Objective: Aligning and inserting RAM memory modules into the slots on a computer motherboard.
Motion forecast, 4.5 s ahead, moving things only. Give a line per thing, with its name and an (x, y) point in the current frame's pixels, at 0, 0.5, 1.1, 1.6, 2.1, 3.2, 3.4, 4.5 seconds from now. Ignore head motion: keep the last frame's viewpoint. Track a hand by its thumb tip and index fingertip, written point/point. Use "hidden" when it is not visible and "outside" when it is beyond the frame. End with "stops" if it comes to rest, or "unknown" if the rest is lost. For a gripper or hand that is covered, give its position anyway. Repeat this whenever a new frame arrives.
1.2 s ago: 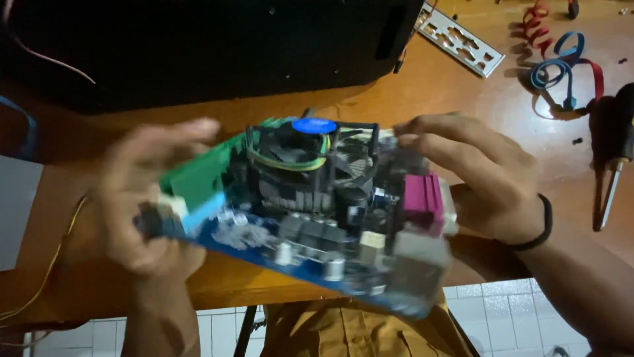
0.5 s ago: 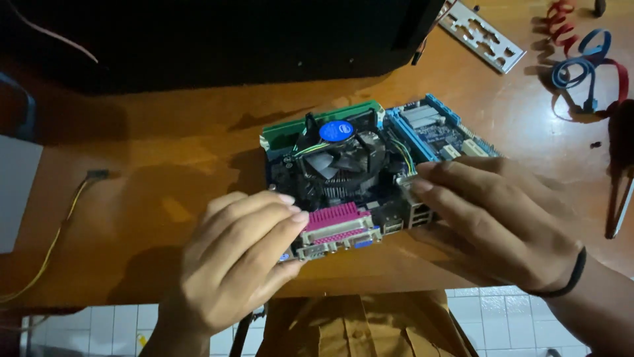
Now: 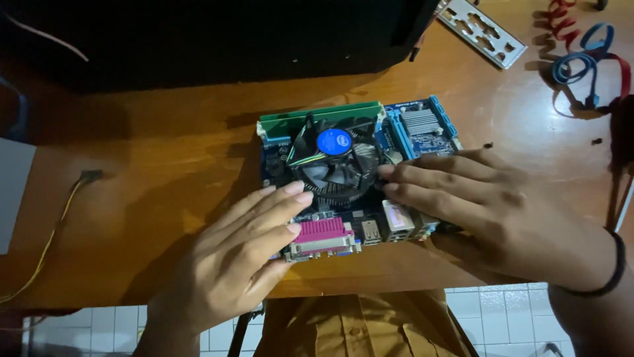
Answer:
blue motherboard with CPU fan: (359, 174) (356, 166) (383, 179) (378, 196) (367, 219) (375, 236) stops
left hand: (297, 251)/(294, 231) (255, 224)/(239, 187) (326, 243)/(290, 166) (312, 209)/(302, 186) (301, 225)/(295, 205) (256, 238)/(333, 196) (253, 239)/(333, 203) (264, 229)/(342, 202)
right hand: (417, 244)/(393, 190) (472, 172)/(444, 150) (442, 246)/(447, 228) (552, 217)/(532, 142) (424, 199)/(404, 177) (437, 202)/(401, 187) (439, 200)/(402, 189) (459, 191)/(389, 197)

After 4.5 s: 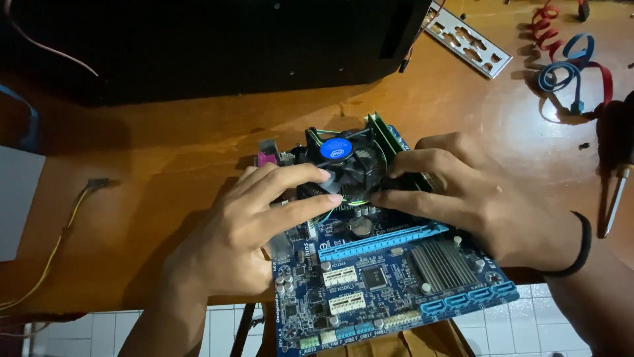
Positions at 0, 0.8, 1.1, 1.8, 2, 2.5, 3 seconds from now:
blue motherboard with CPU fan: (367, 230) (363, 198) (360, 197) (361, 201) (365, 199) (375, 198) (419, 178)
left hand: (260, 227)/(332, 198) (294, 209)/(289, 165) (294, 197)/(294, 170) (314, 246)/(333, 202) (326, 273)/(344, 213) (347, 290)/(351, 235) (185, 13)/outside
right hand: (444, 187)/(378, 193) (497, 198)/(481, 167) (489, 228)/(493, 164) (454, 252)/(457, 226) (459, 247)/(449, 221) (482, 212)/(461, 187) (498, 173)/(491, 133)

